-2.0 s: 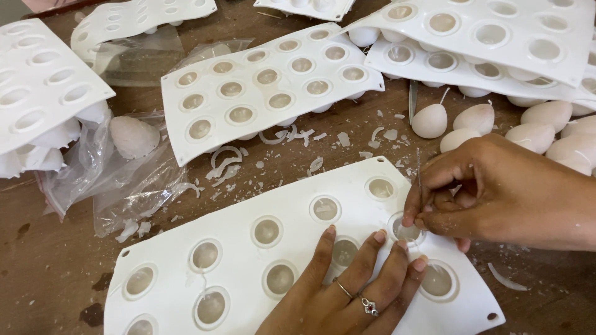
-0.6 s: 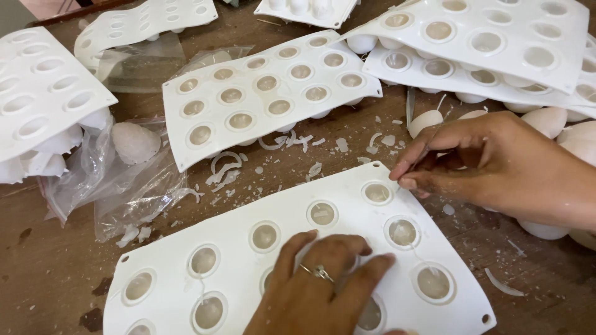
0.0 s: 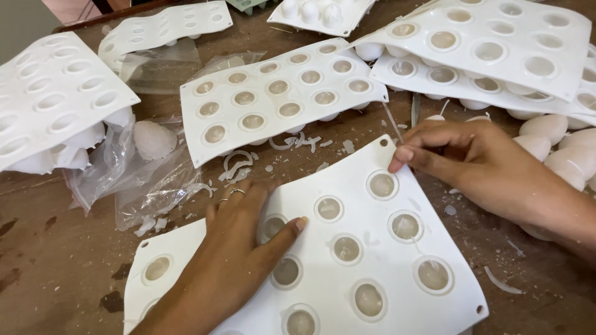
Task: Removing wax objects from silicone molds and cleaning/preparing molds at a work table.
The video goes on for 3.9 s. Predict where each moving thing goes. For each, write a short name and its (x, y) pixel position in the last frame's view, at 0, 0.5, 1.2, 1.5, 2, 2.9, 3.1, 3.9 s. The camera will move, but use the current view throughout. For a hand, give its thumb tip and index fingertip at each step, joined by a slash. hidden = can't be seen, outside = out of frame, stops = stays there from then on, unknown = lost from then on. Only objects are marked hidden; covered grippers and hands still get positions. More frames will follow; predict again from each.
white silicone mold with wax-filled cavities: (291, 270) (275, 272) stops
long metal needle: (395, 127) (393, 198) (375, 251) (374, 254) (372, 258) (371, 256) (374, 241) (407, 221)
left hand: (296, 223)/(272, 190) (341, 280)/(317, 204) (341, 282)/(318, 202) (341, 284)/(318, 202) (342, 285)/(318, 201) (338, 282)/(317, 201) (337, 282)/(318, 201) (342, 281)/(319, 200)
right hand: (412, 164)/(396, 170) (394, 218)/(377, 211) (387, 267)/(366, 251) (388, 273)/(368, 250) (391, 271)/(367, 256) (394, 287)/(372, 260) (401, 261)/(381, 238) (403, 239)/(385, 226)

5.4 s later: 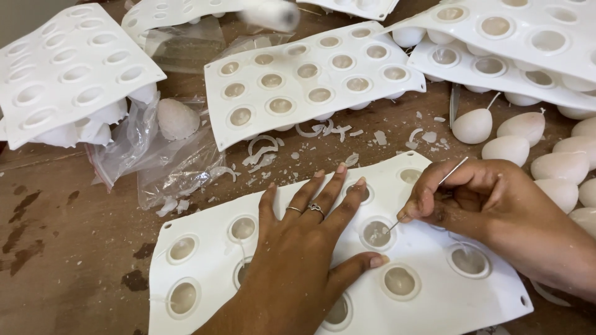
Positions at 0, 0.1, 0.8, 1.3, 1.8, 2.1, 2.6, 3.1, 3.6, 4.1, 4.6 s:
long metal needle: (426, 194) (427, 192) (458, 150) (430, 193) (432, 195) hidden hidden hidden hidden (431, 90) hidden
left hand: (381, 261)/(355, 187) (382, 261)/(357, 187) (359, 255)/(351, 223) (360, 253)/(351, 223) (360, 251)/(351, 221) (359, 251)/(351, 222) (361, 244)/(356, 214) stops
right hand: (429, 217)/(424, 207) (430, 215)/(424, 204) (449, 170)/(436, 168) (426, 214)/(412, 205) (428, 220)/(414, 205) (505, 154)/(461, 172) unknown

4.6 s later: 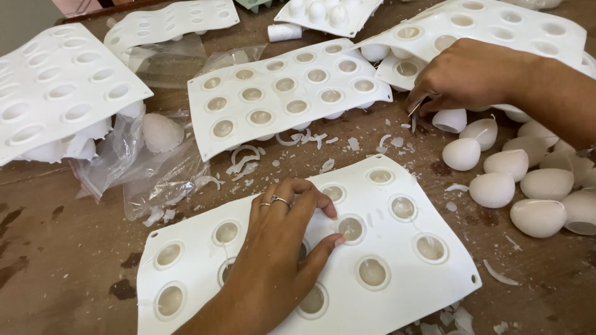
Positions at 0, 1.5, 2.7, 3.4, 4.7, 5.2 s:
long metal needle: hidden (373, 162) (377, 181) (365, 211) (398, 198) hidden
red-handled scissors: (418, 107) (291, 68) stops
left hand: (336, 244)/(329, 215) (334, 237)/(327, 209) (353, 259)/(350, 204) (352, 253)/(348, 201) (347, 247)/(339, 203) (347, 251)/(337, 212)
right hand: (427, 117)/(404, 111) (369, 161)/(354, 174) (370, 181)/(367, 205) (376, 208)/(366, 202) (379, 202)/(377, 206) (392, 215)/(377, 212)

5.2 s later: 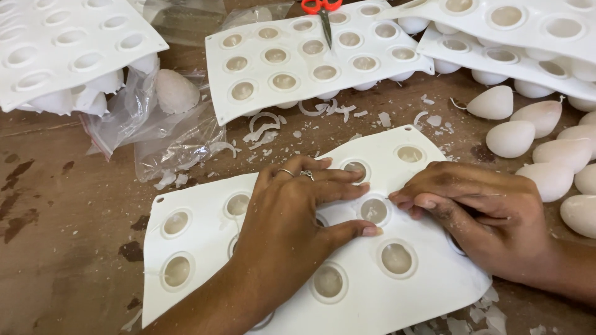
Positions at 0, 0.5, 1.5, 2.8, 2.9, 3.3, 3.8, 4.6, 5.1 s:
long metal needle: hidden hidden (437, 183) (435, 194) (439, 194) (429, 202) (397, 198) (399, 198) (444, 196)
right hand: (425, 201)/(408, 196) (422, 204)/(407, 200) (424, 190)/(406, 197) (426, 197)/(412, 202) (426, 196)/(412, 202) (412, 213)/(396, 195) (426, 205)/(411, 196) (436, 208)/(409, 201) (425, 202)/(407, 202)

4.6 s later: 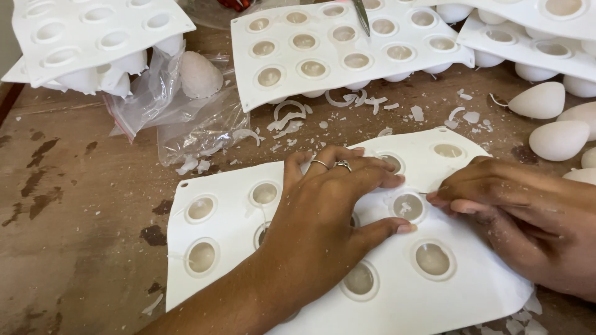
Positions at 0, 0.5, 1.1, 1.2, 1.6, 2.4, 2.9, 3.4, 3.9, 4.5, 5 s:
long metal needle: (438, 195) (492, 195) (467, 179) (487, 164) (470, 174) (464, 172) (467, 168) (457, 162) (453, 162) (455, 162) (456, 167)
right hand: (479, 207)/(449, 198) (469, 200)/(446, 200) (465, 185)/(446, 195) (475, 180)/(455, 194) (455, 183)/(431, 188) (457, 178)/(447, 168) (458, 175)/(449, 166) (453, 169)/(443, 160) (445, 171)/(435, 161) (446, 172)/(435, 161) (450, 175)/(440, 165)

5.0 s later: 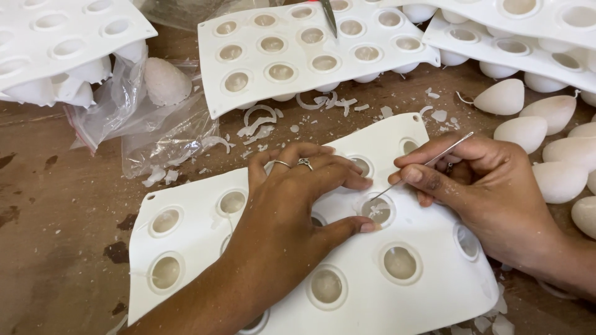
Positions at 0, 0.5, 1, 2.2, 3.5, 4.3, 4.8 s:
long metal needle: (422, 166) (575, 93) (404, 184) (382, 185) (386, 181) (377, 192) (374, 188)
left hand: (368, 231)/(367, 192) (371, 233)/(369, 190) (373, 236)/(373, 190) (368, 222)/(361, 186) (370, 233)/(371, 199) (374, 238)/(371, 204) (373, 236)/(366, 195)
right hand: (416, 173)/(407, 163) (503, 150)/(465, 143) (438, 200)/(403, 163) (420, 182)/(384, 174) (401, 179)/(390, 193) (403, 183)/(390, 194) (412, 134)/(392, 139)

